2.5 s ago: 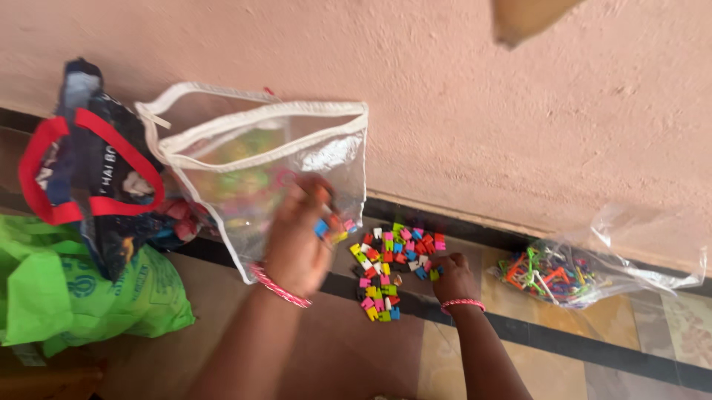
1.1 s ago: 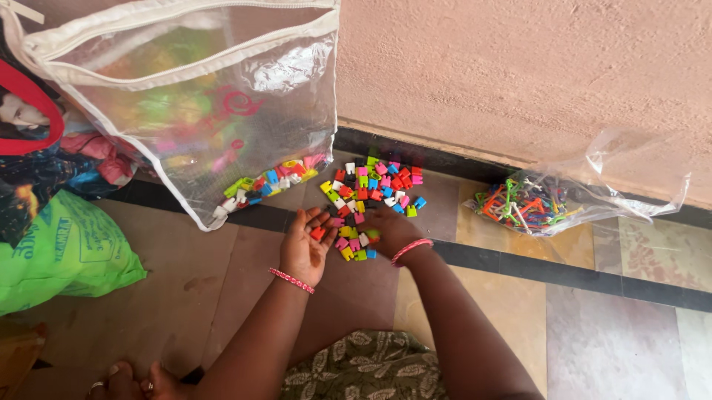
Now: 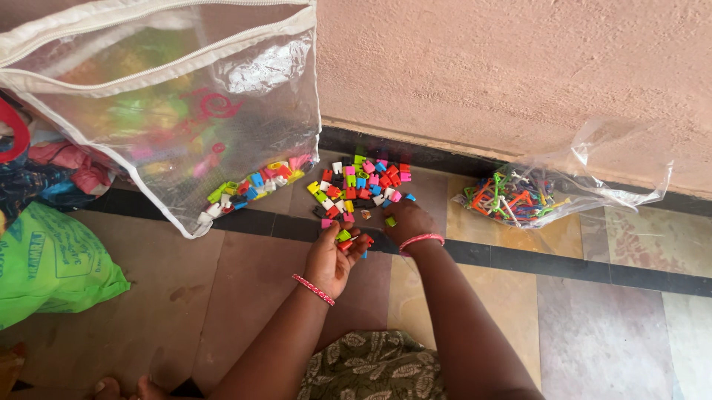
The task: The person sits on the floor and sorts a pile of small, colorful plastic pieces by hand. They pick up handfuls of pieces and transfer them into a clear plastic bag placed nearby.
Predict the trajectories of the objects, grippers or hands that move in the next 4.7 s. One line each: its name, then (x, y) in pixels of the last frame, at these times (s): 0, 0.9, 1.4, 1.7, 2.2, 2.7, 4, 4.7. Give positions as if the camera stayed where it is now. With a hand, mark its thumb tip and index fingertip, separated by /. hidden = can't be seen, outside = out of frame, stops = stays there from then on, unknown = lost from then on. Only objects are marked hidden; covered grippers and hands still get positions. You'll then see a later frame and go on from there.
pile of colorful plastic blocks: (362, 189) (362, 189) (362, 189) (362, 189) (362, 189) (362, 189) (374, 220) (388, 232)
handful of green and red blocks: (346, 240) (339, 237) (343, 240) (341, 216) outside hidden hidden hidden
left hand: (333, 223)/(348, 227) (324, 221)/(335, 222) (329, 223)/(339, 224) (342, 209)/(341, 201) outside (317, 179)/(328, 157) (351, 209)/(337, 182) (396, 203)/(395, 173)
right hand: (386, 227)/(386, 215) (371, 241)/(373, 229) (368, 237)/(362, 222) (360, 251)/(356, 239) (352, 267)/(332, 246) (366, 245)/(354, 237) (409, 200)/(406, 182) (412, 204)/(409, 178)

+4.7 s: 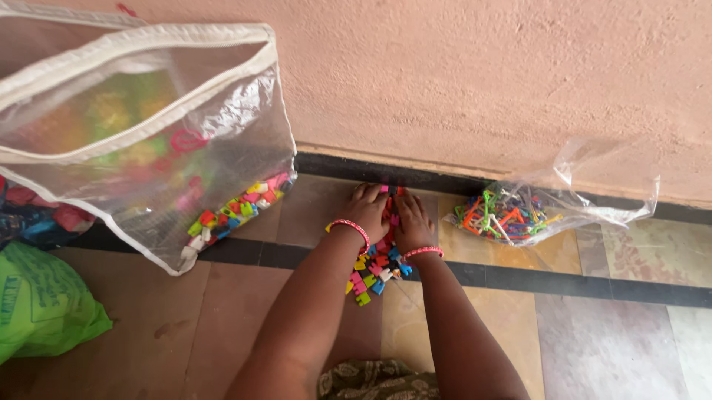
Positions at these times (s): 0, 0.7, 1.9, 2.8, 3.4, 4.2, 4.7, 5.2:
pile of colorful plastic blocks: (378, 253) (372, 254) (374, 257) (370, 268) stops
handful of pink and red blocks: hidden hidden (356, 254) (359, 257) (360, 255) (200, 95) hidden hidden
left hand: (386, 223)/(383, 193) (350, 222)/(347, 201) (350, 236)/(357, 231) (353, 237)/(362, 234) (353, 238)/(364, 234) (229, 102)/(237, 90) (295, 196)/(297, 186) (337, 229)/(354, 238)
right hand: (401, 223)/(397, 197) (389, 228)/(392, 217) (396, 254)/(397, 245) (384, 239)/(383, 225) (392, 245)/(395, 234) (400, 242)/(400, 235) (404, 243)/(407, 232) (403, 230)/(387, 209)

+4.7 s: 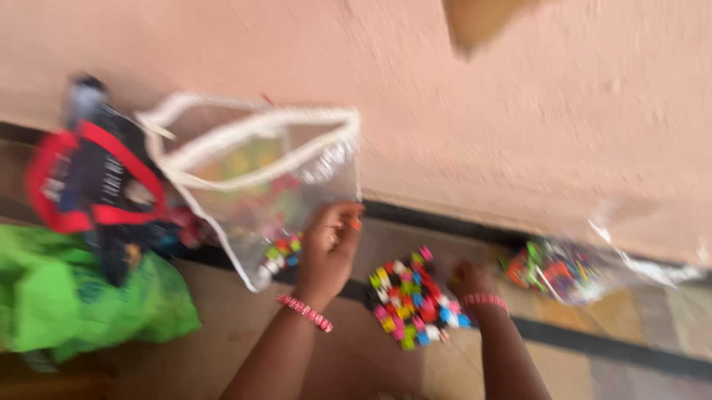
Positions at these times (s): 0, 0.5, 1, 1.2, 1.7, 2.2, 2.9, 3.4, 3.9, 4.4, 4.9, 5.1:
handful of green and pink blocks: hidden (391, 286) (374, 279) (381, 282) (391, 284) (397, 286) (396, 286) (270, 128) hidden hidden hidden hidden
handful of white, pink and blue blocks: hidden hidden hidden hidden hidden hidden hidden hidden hidden (413, 292) (403, 284) (402, 283)
left hand: (353, 219)/(355, 211) (386, 256)/(401, 266) (369, 258)/(377, 258) (379, 260)/(388, 259) (388, 262)/(401, 268) (395, 266)/(406, 268) (400, 275)/(404, 265) (293, 136)/(290, 123) (340, 191)/(345, 192) (396, 269)/(415, 277) (391, 262)/(405, 264) (391, 263)/(404, 264)
right hand: (450, 280)/(454, 270) (448, 265)/(435, 243) (438, 267)/(428, 249) (434, 274)/(431, 260) (432, 283)/(433, 272) (440, 274)/(440, 267) (435, 289)/(435, 278) (438, 287)/(437, 276) (447, 275)/(449, 267) (445, 278)/(446, 270) (455, 297)/(452, 284) (457, 301)/(456, 289)

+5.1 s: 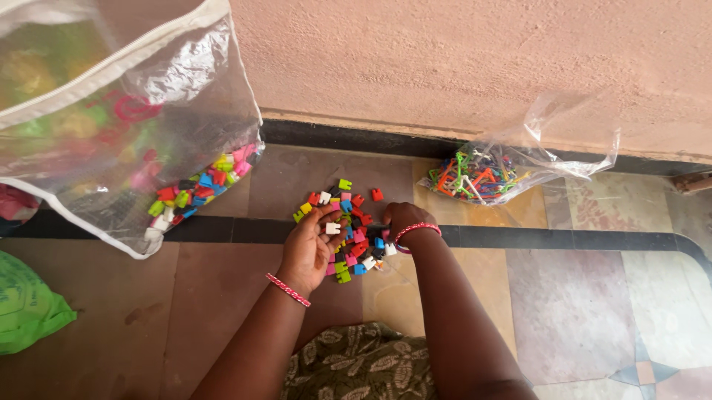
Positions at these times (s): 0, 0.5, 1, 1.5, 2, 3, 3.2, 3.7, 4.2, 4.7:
handful of white, pink and blue blocks: (333, 229) (348, 231) (332, 229) (343, 231) (340, 233) (330, 232) (334, 233) (346, 232) (250, 150) hidden
left hand: (317, 210)/(333, 208) (335, 213)/(353, 215) (323, 210)/(337, 211) (330, 215)/(343, 212) (333, 217)/(345, 215) (330, 221)/(329, 212) (331, 220)/(334, 211) (335, 215)/(344, 212) (280, 148)/(278, 139) (176, 116)/(156, 88)
right hand: (391, 236)/(389, 224) (388, 225)/(390, 213) (396, 226)/(404, 214) (372, 222)/(376, 209) (381, 206)/(375, 199) (389, 215)/(388, 204) (382, 220)/(384, 213) (365, 217)/(365, 205) (377, 198)/(377, 189) (369, 201)/(366, 194)

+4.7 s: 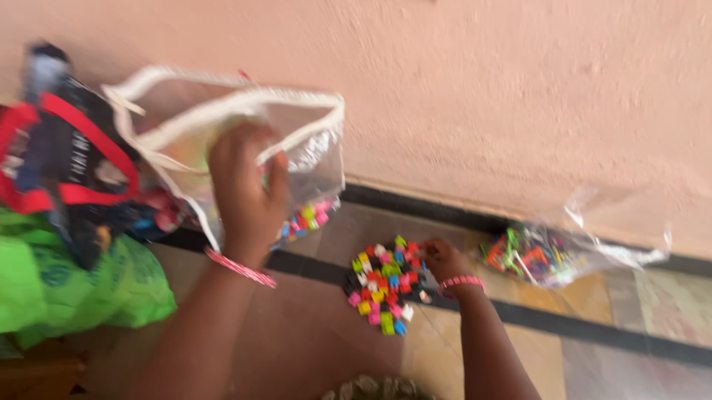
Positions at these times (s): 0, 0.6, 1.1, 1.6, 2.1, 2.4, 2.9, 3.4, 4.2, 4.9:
left hand: (288, 166)/(281, 148) (335, 227)/(338, 207) (390, 301)/(382, 262) (388, 294)/(376, 262) (387, 291)/(376, 263) (387, 290)/(377, 263) (375, 266)/(393, 272) (381, 269)/(394, 269) stops
right hand: (421, 254)/(420, 247) (420, 288)/(410, 294) (419, 276)/(412, 277) (430, 283)/(436, 282) (437, 280)/(446, 278) (443, 264)/(447, 264) (418, 266)/(417, 260) (428, 268)/(434, 252) (417, 267)/(425, 259) (423, 262)/(426, 247)

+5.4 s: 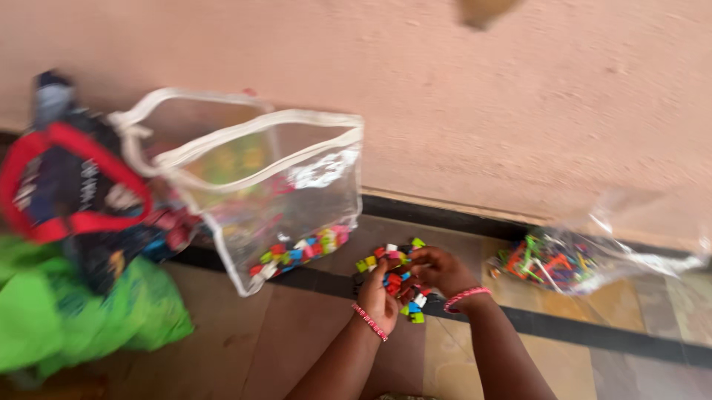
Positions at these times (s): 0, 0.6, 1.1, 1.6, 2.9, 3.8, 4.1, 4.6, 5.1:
handful of black, blue and red blocks: (392, 283) (242, 118) hidden hidden hidden hidden hidden hidden hidden
handful of white, green and pink blocks: hidden hidden hidden hidden (396, 298) (390, 295) (393, 296) (393, 301) (385, 278)
left hand: (383, 262)/(396, 264) (260, 105)/(258, 112) (360, 278)/(351, 244) (398, 318)/(373, 268) (385, 274)/(401, 278) (384, 279)/(396, 280) (382, 278)/(396, 278) (383, 279)/(397, 281) (380, 250)/(388, 255)
right hand: (419, 268)/(416, 260) (417, 261)/(415, 251) (426, 288)/(416, 288) (427, 280)/(419, 277) (423, 279)/(423, 272) (419, 275)/(421, 266) (422, 281)/(419, 275) (421, 290)/(421, 281) (436, 274)/(432, 265)

